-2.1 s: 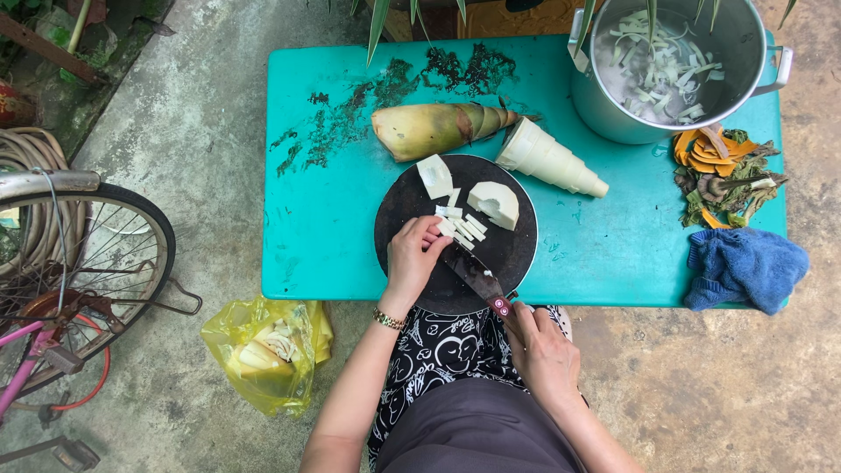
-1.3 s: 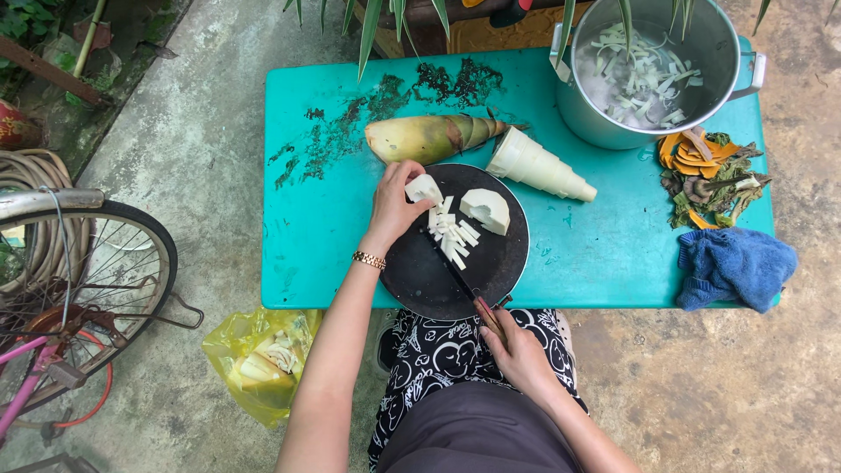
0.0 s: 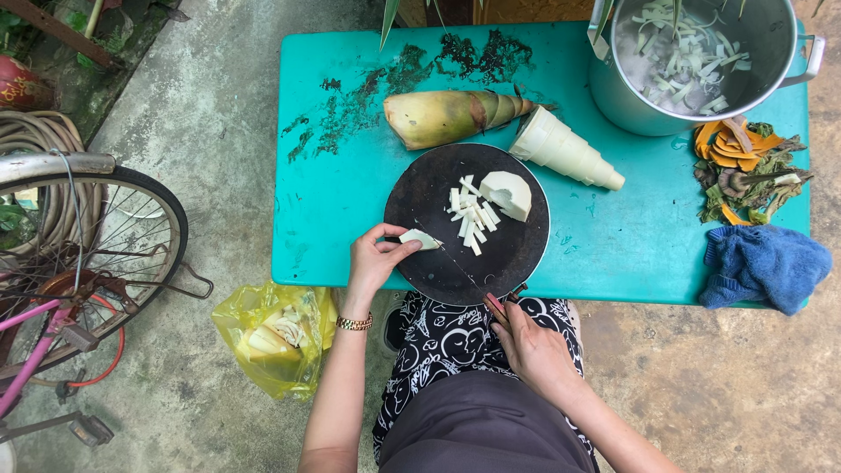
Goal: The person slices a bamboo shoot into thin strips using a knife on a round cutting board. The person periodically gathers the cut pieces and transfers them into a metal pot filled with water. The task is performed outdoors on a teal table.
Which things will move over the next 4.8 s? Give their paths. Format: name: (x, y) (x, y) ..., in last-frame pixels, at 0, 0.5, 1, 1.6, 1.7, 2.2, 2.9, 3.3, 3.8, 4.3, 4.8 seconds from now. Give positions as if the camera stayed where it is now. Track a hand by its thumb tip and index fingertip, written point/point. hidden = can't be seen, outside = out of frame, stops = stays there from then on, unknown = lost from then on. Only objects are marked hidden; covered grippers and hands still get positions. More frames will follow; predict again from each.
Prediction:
kitchen knife with reddish handle: (478, 288) (474, 292) (464, 286) (467, 282) (468, 289) (469, 291) (466, 292) (460, 283) (469, 287) (457, 288) (469, 280)
left hand: (416, 244)/(407, 235) (418, 246)/(407, 236) (420, 249)/(408, 241) (417, 245)/(414, 243) (415, 245)/(413, 242) (417, 246)/(412, 244) (418, 251)/(411, 241) (423, 251)/(419, 250) (413, 251)/(410, 238) (415, 255)/(416, 251) (418, 255)/(419, 245)
right hand: (496, 329)/(508, 307) (498, 337)/(509, 324) (487, 323)/(500, 318) (487, 328)/(502, 321) (487, 332)/(499, 321) (496, 338)/(506, 327) (487, 331)/(498, 325) (486, 326)/(496, 317) (485, 326)/(497, 318) (491, 332)/(501, 327) (491, 324)/(504, 318)

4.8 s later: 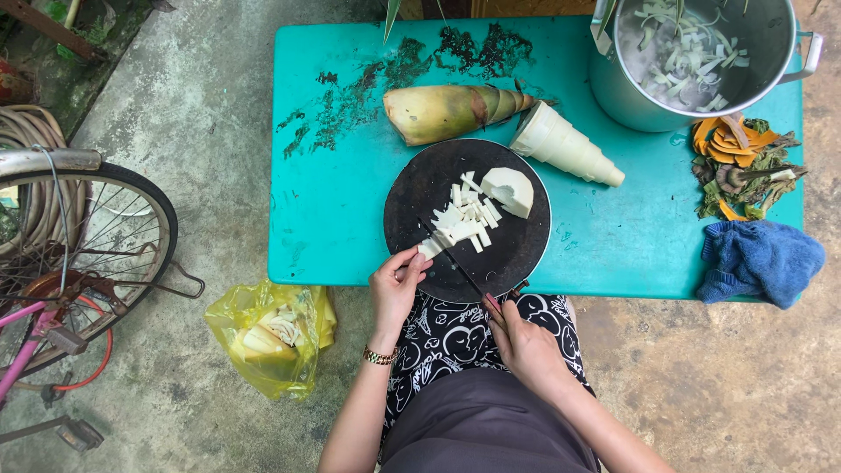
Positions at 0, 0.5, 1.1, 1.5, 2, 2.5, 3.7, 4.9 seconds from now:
kitchen knife with reddish handle: (472, 281) (466, 293) (477, 285) (479, 270) (468, 286) (461, 285) (464, 300) (457, 293)
right hand: (493, 326)/(507, 319) (496, 342)/(507, 335) (504, 328)/(514, 314) (496, 312)/(508, 302) (485, 329)/(499, 323) (480, 320)/(490, 316) (481, 339)/(493, 330) (477, 327)/(486, 322)

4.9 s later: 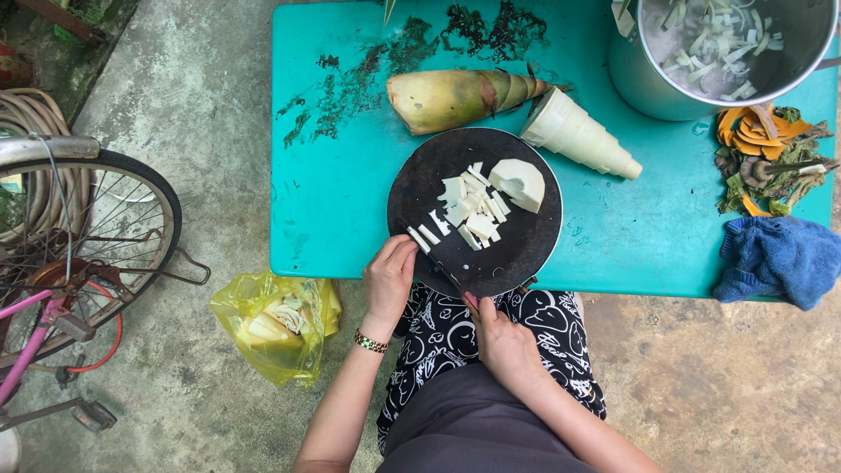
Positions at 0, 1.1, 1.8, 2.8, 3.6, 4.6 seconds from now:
thin white bamboo slice: hidden hidden hidden (456, 212) (424, 237) (421, 237)
left hand: (413, 251)/(413, 245) (409, 228)/(407, 224) (424, 252)/(422, 235) (465, 217)/(455, 209) (419, 246)/(414, 237) (419, 248)/(416, 238)
right hand: (478, 320)/(487, 315) (487, 323)/(502, 313) (496, 317)/(509, 298) (486, 329)/(497, 314) (483, 329)/(494, 310) (472, 312)/(484, 308)

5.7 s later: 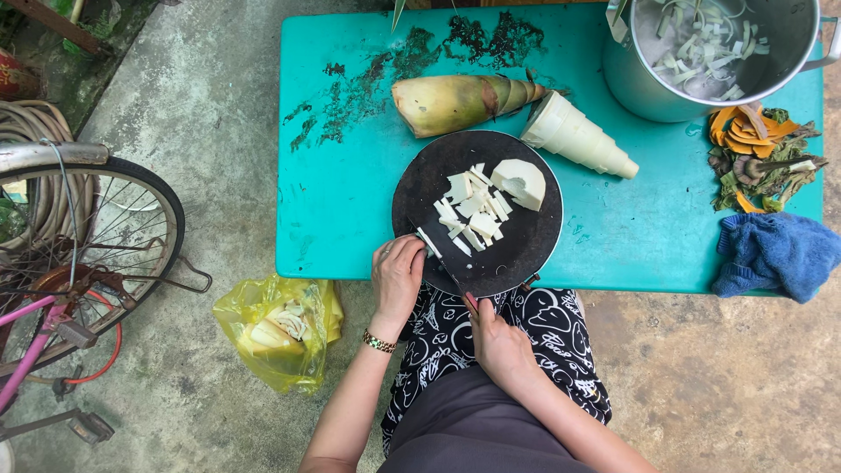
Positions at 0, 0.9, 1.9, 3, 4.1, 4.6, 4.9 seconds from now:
kitchen knife with reddish handle: (459, 284) (453, 295) (477, 289) (467, 317) (476, 286) (470, 276) (478, 291)
left hand: (421, 253)/(420, 244) (401, 241)/(396, 237) (440, 267)/(436, 242) (473, 245)/(477, 238) (426, 249)/(423, 241) stops
right hand: (474, 322)/(486, 315) (474, 335)/(486, 323) (495, 322)/(509, 310) (479, 345)/(487, 333) (492, 329)/(507, 310) (495, 312)/(506, 304) (504, 333)/(514, 322)

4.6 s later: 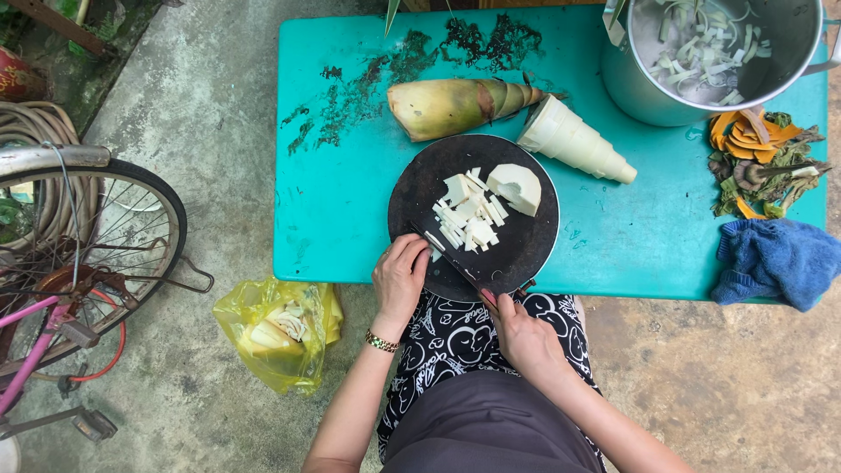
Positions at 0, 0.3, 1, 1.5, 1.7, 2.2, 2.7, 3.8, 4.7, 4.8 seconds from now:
flat notched bamboo slice: (456, 188) (456, 188) (456, 188) (456, 188) (456, 188) (456, 188) (456, 188) (456, 192) (425, 242) (425, 243)
left hand: (427, 251)/(424, 244) (426, 253)/(423, 244) (424, 251)/(423, 245) (422, 251)/(421, 245) (422, 250)/(422, 246) (419, 250)/(419, 245) (425, 247)/(421, 237) (460, 206)/(452, 189) (425, 253)/(419, 239) (427, 254)/(418, 240)
right hand: (496, 316)/(507, 309) (504, 338)/(515, 327) (486, 320)/(498, 310) (482, 318)/(495, 310) (486, 320)/(499, 309) (483, 314)/(495, 306) (493, 323)/(509, 312) (492, 336)/(503, 322) (487, 330)/(499, 307) (490, 332)/(502, 307)

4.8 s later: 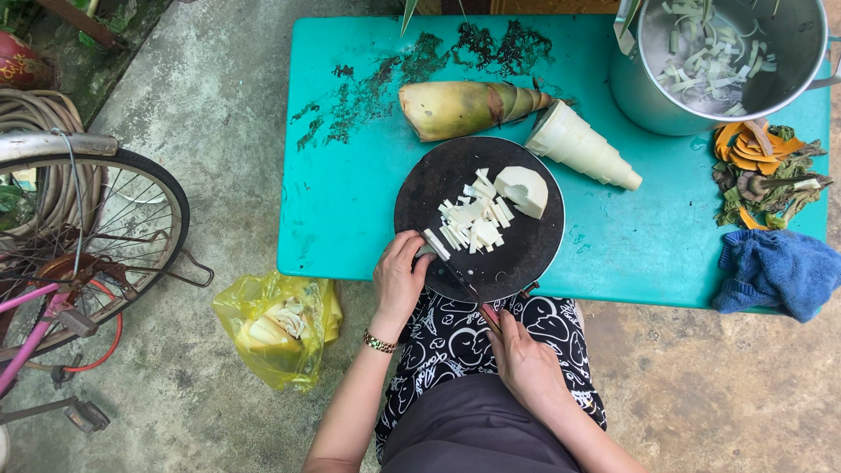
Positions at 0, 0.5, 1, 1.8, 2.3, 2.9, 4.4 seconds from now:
kitchen knife with reddish handle: (476, 294) (467, 280) (473, 282) (476, 289) (477, 278) (478, 276) (471, 287)
small narrow bamboo piece: hidden hidden hidden (407, 223) (418, 231) (431, 231) (438, 236)
left hand: (431, 256)/(423, 242) (430, 259)/(424, 245) (408, 233)/(405, 219) (402, 224)/(397, 210) (413, 227)/(410, 221) (427, 227)/(422, 224) (424, 234)/(426, 229)
right hand: (491, 337)/(504, 313) (486, 320)/(498, 313) (491, 326)/(503, 304) (488, 328)/(502, 319) (487, 320)/(501, 314) (490, 318)/(502, 310) (487, 329)/(502, 320)

